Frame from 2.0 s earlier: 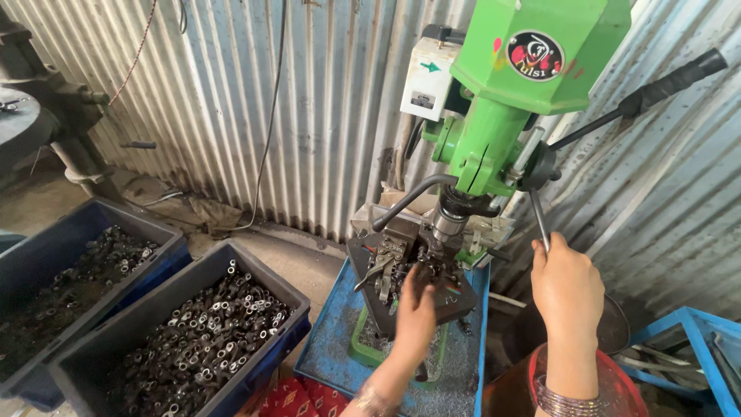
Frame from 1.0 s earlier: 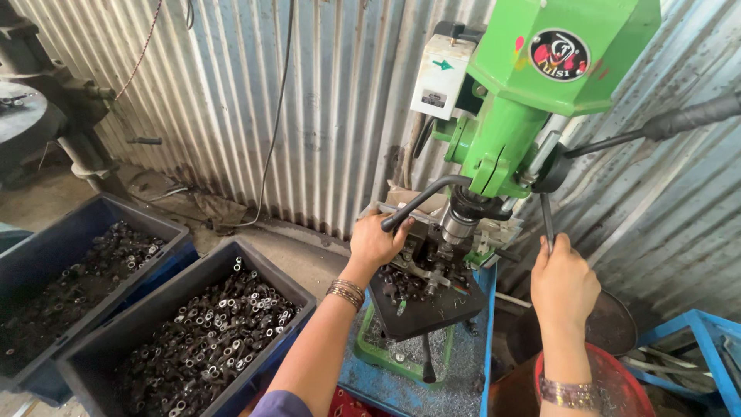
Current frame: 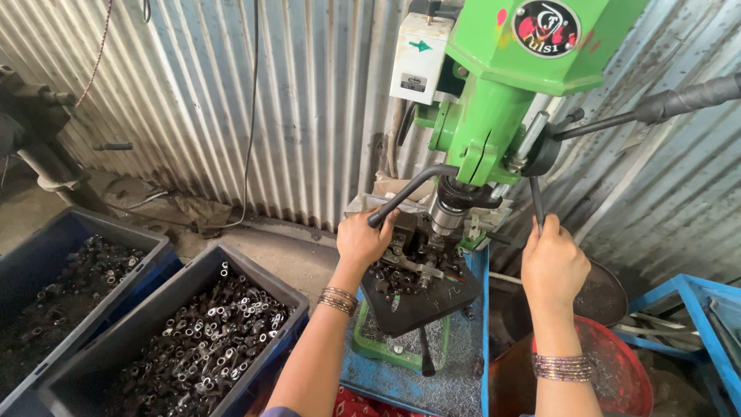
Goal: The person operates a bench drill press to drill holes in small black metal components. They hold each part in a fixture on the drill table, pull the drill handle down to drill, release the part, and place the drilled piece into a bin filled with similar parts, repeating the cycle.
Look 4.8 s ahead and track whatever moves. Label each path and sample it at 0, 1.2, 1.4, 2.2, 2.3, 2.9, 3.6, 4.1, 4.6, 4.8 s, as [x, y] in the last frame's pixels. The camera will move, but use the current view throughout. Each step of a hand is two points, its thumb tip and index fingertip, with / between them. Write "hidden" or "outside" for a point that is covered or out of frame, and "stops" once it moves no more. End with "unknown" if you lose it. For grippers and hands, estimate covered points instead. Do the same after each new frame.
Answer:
three-spoke drill feed handle: [541, 154] [542, 154] [541, 155] [542, 152] [542, 152] [543, 152] [547, 154] [556, 162] [561, 163] [563, 164]
metal toggle clamp with lever: [398, 258] [396, 259] [395, 260] [397, 259] [398, 260] [398, 259] [385, 253] [382, 268] stops
left hand: [398, 211]/[390, 211] [395, 211]/[387, 212] [394, 212]/[386, 213] [393, 211]/[386, 213] [394, 212]/[388, 211] [393, 211]/[385, 213] [377, 252]/[365, 239] [413, 260]/[434, 251] [588, 415]/[585, 380] [520, 336]/[506, 321]
right hand: [533, 221]/[546, 229] [532, 222]/[544, 225] [531, 223]/[545, 223] [532, 221]/[546, 216] [532, 221]/[546, 216] [530, 218]/[545, 209] [549, 235]/[561, 240] [562, 247]/[570, 249] [566, 249]/[576, 251] [570, 250]/[577, 253]

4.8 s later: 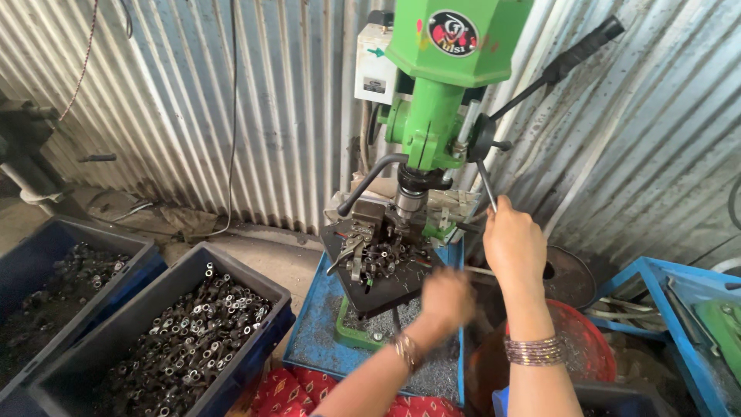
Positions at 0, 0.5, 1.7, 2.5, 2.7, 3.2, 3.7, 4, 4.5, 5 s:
left hand: [469, 295]/[458, 285] [442, 264]/[434, 251] [392, 237]/[392, 234] [352, 202]/[341, 183] [355, 202]/[347, 200] [350, 198]/[348, 188] stops
right hand: [490, 209]/[498, 212] [492, 211]/[501, 215] [486, 208]/[496, 212] [481, 203]/[490, 204] [478, 203]/[489, 205] [471, 198]/[481, 192] [470, 198]/[478, 186] stops

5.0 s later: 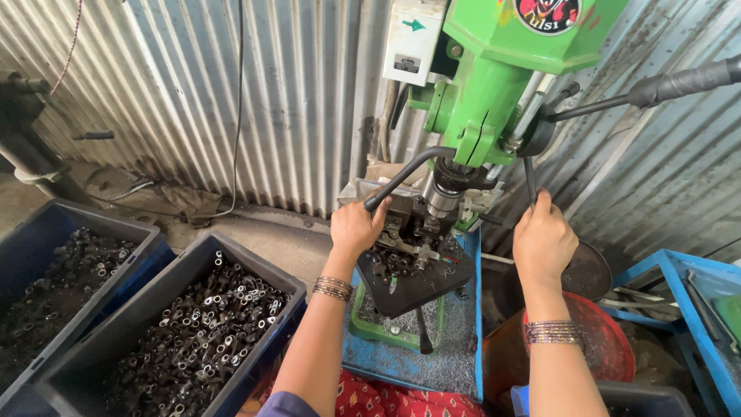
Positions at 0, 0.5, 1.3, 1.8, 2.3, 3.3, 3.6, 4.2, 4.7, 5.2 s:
three-spoke drill feed handle: [537, 133] [537, 134] [536, 135] [536, 135] [536, 133] [550, 142] stops
metal toggle clamp with lever: [396, 243] [396, 244] [396, 244] [396, 244] [395, 244] [381, 254] stops
left hand: [390, 199]/[385, 188] [389, 201]/[382, 188] [388, 200]/[382, 187] [388, 201]/[382, 188] [388, 199]/[382, 188] [422, 250]/[426, 242] [414, 244]/[432, 240] [492, 328]/[478, 307] [444, 290]/[453, 274] [437, 263]/[438, 252]
right hand: [531, 206]/[542, 192] [528, 208]/[541, 191] [528, 206]/[540, 190] [527, 205]/[538, 188] [526, 203]/[537, 186] [555, 223]/[563, 220] [561, 228]/[566, 227] stops

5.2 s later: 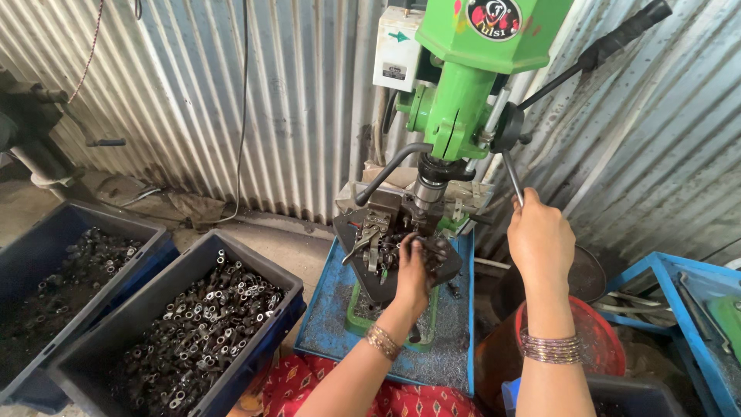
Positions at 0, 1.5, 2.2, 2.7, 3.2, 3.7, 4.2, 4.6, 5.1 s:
metal toggle clamp with lever: [369, 239] [382, 228] stops
left hand: [418, 245]/[419, 236] [376, 185]/[372, 169] [380, 191]/[368, 201] [380, 191]/[369, 195] [382, 191]/[368, 201] [381, 190]/[370, 195] [381, 188]/[365, 203] stops
right hand: [517, 202]/[524, 201] [509, 194]/[518, 193] [502, 198]/[510, 188] [500, 196]/[508, 187] [504, 196]/[511, 186] [503, 195]/[511, 183] [501, 193]/[508, 180] stops

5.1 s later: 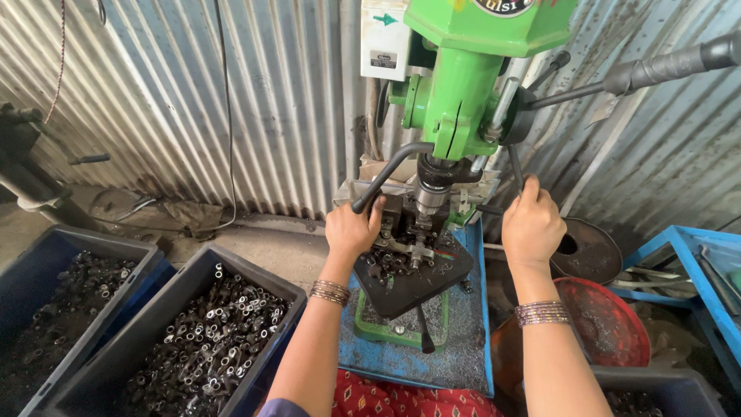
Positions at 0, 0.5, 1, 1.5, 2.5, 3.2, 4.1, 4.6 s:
three-spoke drill feed handle: [519, 119] [519, 120] [518, 119] [527, 124] [541, 130] stops
metal toggle clamp with lever: [391, 244] [391, 245] [391, 243] [375, 251] [381, 265] stops
small black metal component: hidden hidden hidden hidden hidden hidden [422, 258] [422, 241]
left hand: [384, 199]/[366, 217] [384, 200]/[367, 216] [383, 198]/[368, 214] [359, 254]/[345, 243] [586, 390]/[568, 347] [460, 299]/[452, 276] [428, 251]/[430, 246] [423, 240]/[430, 239]
right hand: [521, 195]/[532, 178] [521, 193]/[530, 177] [515, 187]/[526, 167] [546, 230]/[567, 188] [547, 235]/[582, 198] [554, 236]/[589, 202] stops

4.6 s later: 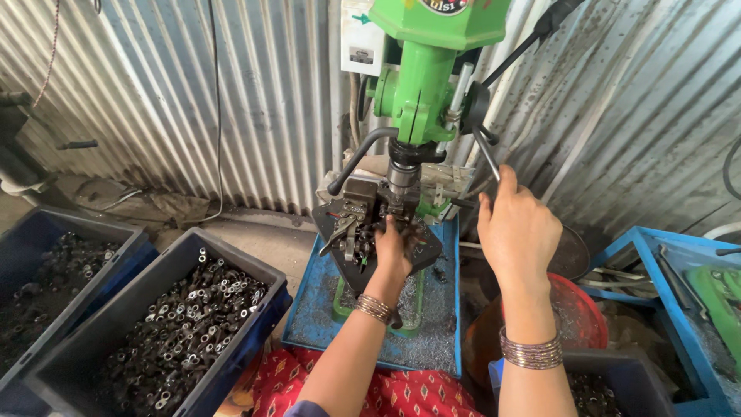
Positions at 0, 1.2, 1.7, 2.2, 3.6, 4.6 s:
metal toggle clamp with lever: [345, 229] [345, 229] [345, 229] [361, 219] stops
left hand: [389, 217]/[396, 217] [412, 236]/[385, 200] [375, 221]/[372, 205] [341, 173]/[338, 175] [352, 180]/[351, 171] [350, 178]/[349, 172]
right hand: [483, 197]/[506, 170] [483, 194]/[507, 169] [483, 191]/[505, 168] [476, 180]/[498, 171] [468, 177]/[481, 197] [465, 176]/[478, 196]

